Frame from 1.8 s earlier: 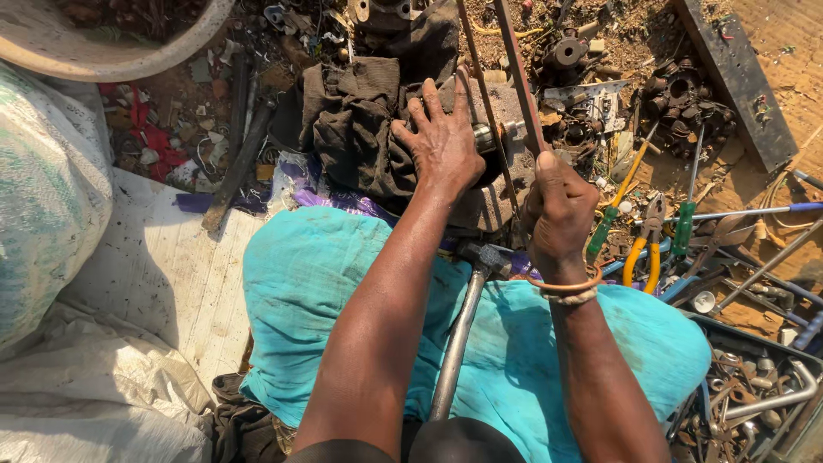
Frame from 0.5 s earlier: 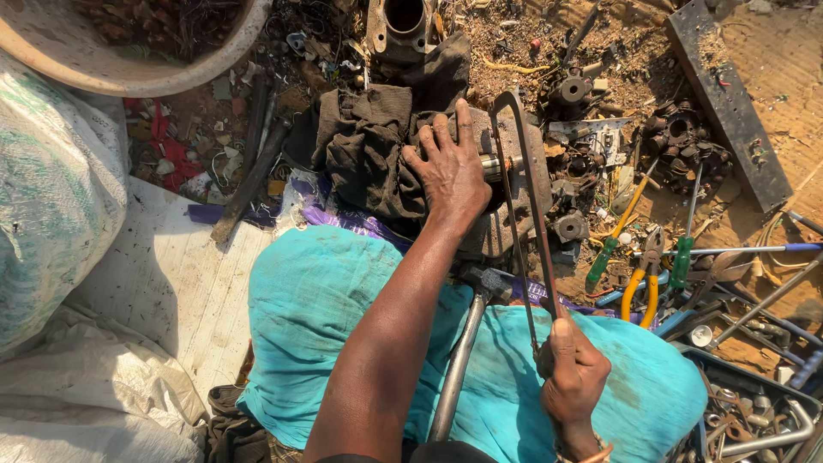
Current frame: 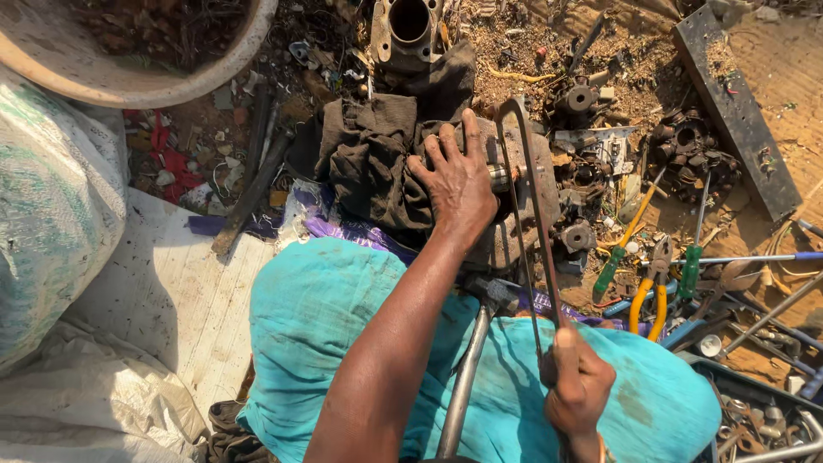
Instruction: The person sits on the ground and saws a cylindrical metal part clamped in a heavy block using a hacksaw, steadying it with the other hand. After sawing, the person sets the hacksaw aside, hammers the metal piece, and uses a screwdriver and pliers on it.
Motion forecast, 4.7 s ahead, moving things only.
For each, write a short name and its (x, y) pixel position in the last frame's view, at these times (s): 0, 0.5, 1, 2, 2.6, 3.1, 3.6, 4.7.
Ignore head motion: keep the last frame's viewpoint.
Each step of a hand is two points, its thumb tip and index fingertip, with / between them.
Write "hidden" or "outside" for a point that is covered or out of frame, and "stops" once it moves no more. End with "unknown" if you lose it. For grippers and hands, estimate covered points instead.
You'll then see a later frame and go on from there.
rusty hacksaw: (539, 231) (535, 133) (534, 114) (532, 145) (564, 115) (667, 187) (579, 196) (542, 203)
cylindrical metal rotor with shaft: (496, 177) (498, 176) (497, 175) (495, 178) (492, 189) (482, 181) (478, 187) (493, 181)
left hand: (479, 184)/(465, 113) (477, 185)/(465, 111) (482, 181)/(465, 109) (479, 190)/(465, 115) (473, 192)/(474, 121) (467, 208)/(478, 133) (465, 202)/(469, 169) (486, 204)/(483, 125)
right hand: (564, 320)/(547, 299) (562, 245)/(544, 280) (551, 211)/(539, 251) (545, 258)/(529, 290) (564, 202)/(537, 203) (664, 300)/(627, 269) (605, 308)/(573, 283) (568, 312)/(544, 295)

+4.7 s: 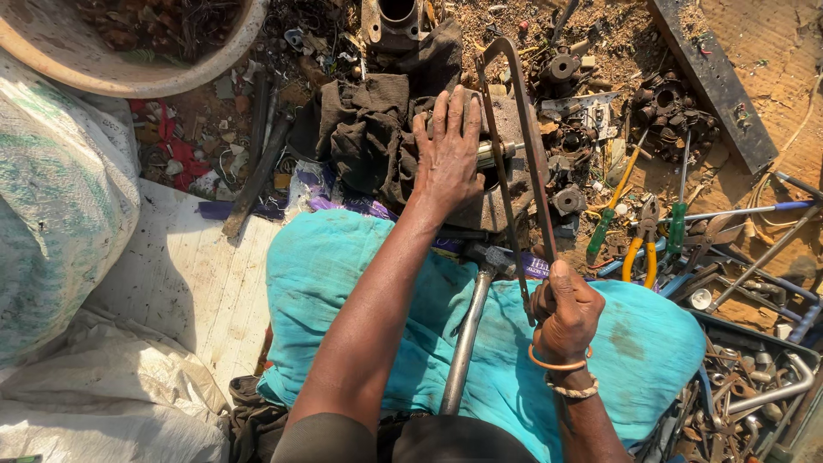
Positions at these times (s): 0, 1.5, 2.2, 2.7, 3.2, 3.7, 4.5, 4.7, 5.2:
rusty hacksaw: (531, 167) (501, 102) (530, 126) (531, 154) (537, 149) (524, 77) (549, 70) (525, 71) (529, 167)
left hand: (480, 178)/(472, 100) (483, 146)/(459, 97) (470, 148)/(463, 92) (465, 150)/(462, 94) (471, 146)/(463, 94) (474, 130)/(463, 91) (469, 154)/(470, 91) stops
right hand: (561, 267)/(539, 255) (549, 208)/(537, 232) (564, 215)/(539, 217) (562, 234)/(538, 237) (573, 242)/(545, 239) (565, 176)/(544, 198) (573, 147)/(536, 140) (546, 162)/(521, 144) (558, 278)/(544, 246)

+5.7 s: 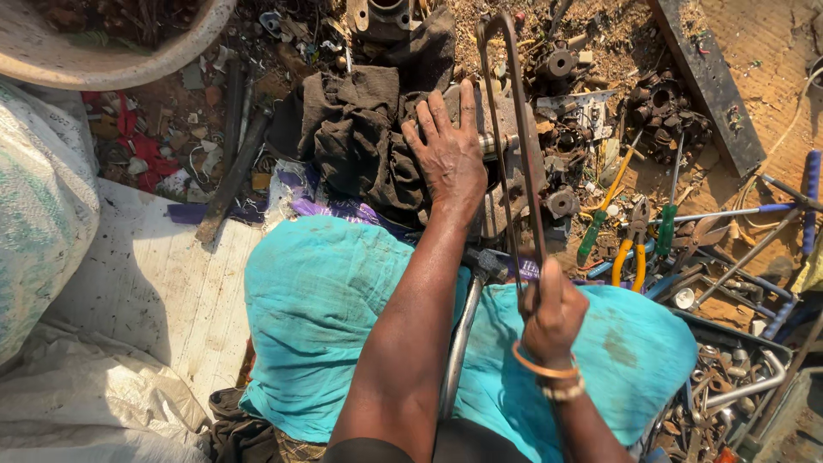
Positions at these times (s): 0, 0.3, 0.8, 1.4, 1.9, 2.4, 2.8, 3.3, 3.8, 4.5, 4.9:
rusty hacksaw: (522, 148) (513, 86) (516, 82) (533, 187) (535, 142) (523, 85) (522, 82) (524, 94) (526, 125) (535, 87) (531, 186)
right hand: (554, 257)/(524, 248) (548, 203)/(527, 244) (541, 168)/(507, 174) (565, 266)/(528, 262) (561, 233)/(523, 234) (547, 178)/(513, 186) (555, 182)/(529, 217) (545, 190)/(514, 199) (545, 219)/(511, 224) (558, 189)/(519, 194) (547, 291)/(514, 289)

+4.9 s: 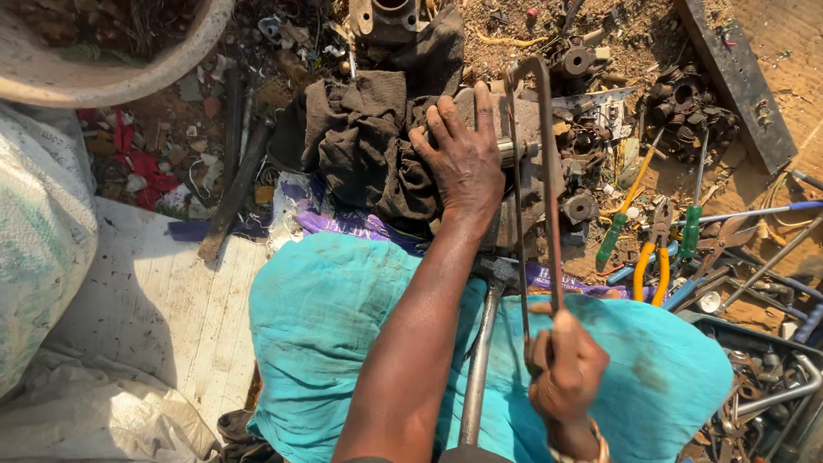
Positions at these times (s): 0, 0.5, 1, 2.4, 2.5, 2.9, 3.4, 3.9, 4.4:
rusty hacksaw: (548, 193) (540, 88) (545, 91) (511, 216) (518, 212) (688, 206) (581, 228) (555, 163) (546, 149)
cylindrical metal rotor with shaft: (505, 153) (503, 149) (501, 148) (465, 137) (464, 137) (476, 147) (477, 147) (484, 144) (488, 145)
left hand: (474, 138)/(478, 79) (471, 137)/(480, 88) (466, 146)/(473, 84) (449, 131)/(447, 80) (473, 143)/(446, 88) (444, 152)/(465, 89) (471, 167)/(470, 132) (481, 171)/(469, 88) (459, 145)/(464, 86)
right hand: (568, 304)/(532, 301) (560, 196)/(524, 202) (569, 199)/(530, 200) (532, 339)/(512, 305) (538, 336)/(513, 298) (699, 393)/(639, 312) (638, 352)/(584, 319) (604, 291)/(563, 272) (594, 271)/(559, 261)

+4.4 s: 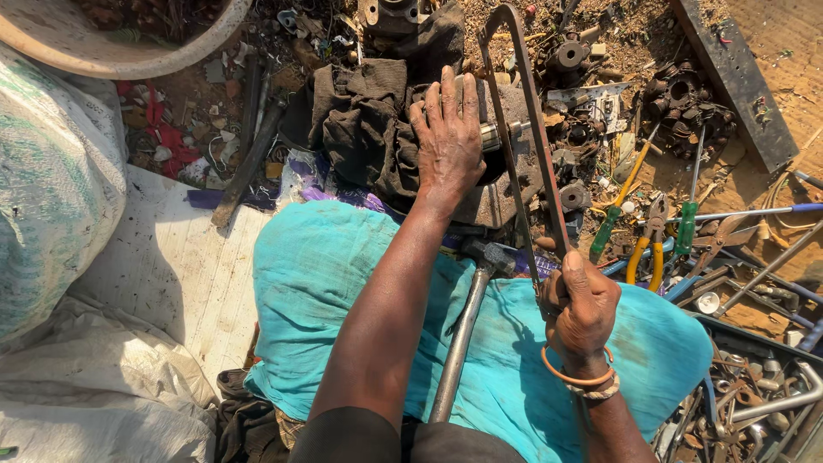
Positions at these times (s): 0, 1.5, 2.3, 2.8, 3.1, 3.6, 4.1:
rusty hacksaw: (536, 135) (516, 102) (527, 161) (534, 154) (526, 136) (537, 54) (530, 62)
left hand: (462, 137)/(467, 79) (476, 128)/(466, 77) (471, 130)/(462, 76) (470, 131)/(462, 79) (467, 130)/(464, 78) (472, 139)/(482, 77) (472, 155)/(488, 86)
right hand: (578, 253)/(547, 245) (554, 200)/(545, 183) (550, 246)/(540, 222) (566, 252)/(537, 243) (553, 238)/(531, 263) (552, 156)/(526, 150) (543, 168)/(523, 158)

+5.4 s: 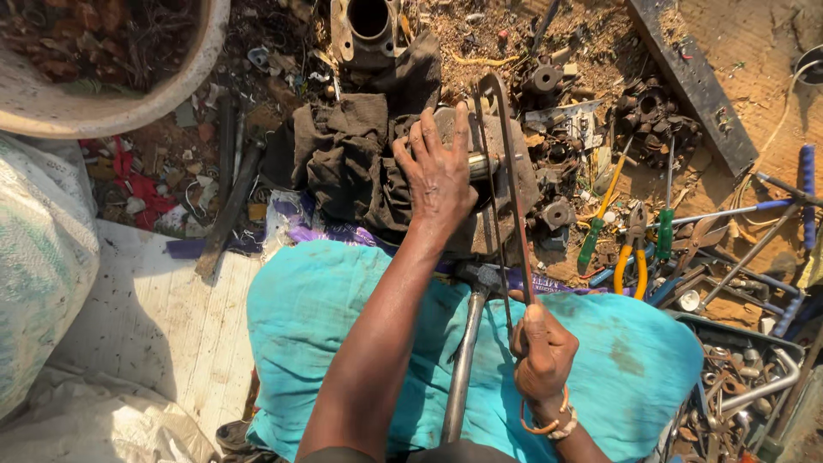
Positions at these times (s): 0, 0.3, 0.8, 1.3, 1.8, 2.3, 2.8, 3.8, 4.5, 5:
rusty hacksaw: (512, 193) (522, 191) (508, 108) (522, 199) (531, 208) (509, 108) (508, 108) (523, 158) (514, 152) (497, 109)
left hand: (459, 173)/(459, 107) (455, 170)/(457, 94) (461, 173)/(458, 106) (463, 190)/(459, 101) (457, 175)/(456, 102) (447, 161)/(456, 105) (454, 171)/(456, 100) (451, 167)/(458, 108) (454, 156)/(463, 90) (455, 148)/(451, 93)
right hand: (541, 299)/(517, 297) (548, 300)/(522, 288) (540, 229)/(527, 257) (550, 308)/(527, 295) (564, 311)/(535, 301) (542, 222)/(522, 249) (532, 219)/(518, 256) (553, 266)/(523, 266) (539, 265)/(516, 256) (529, 228)/(512, 244)

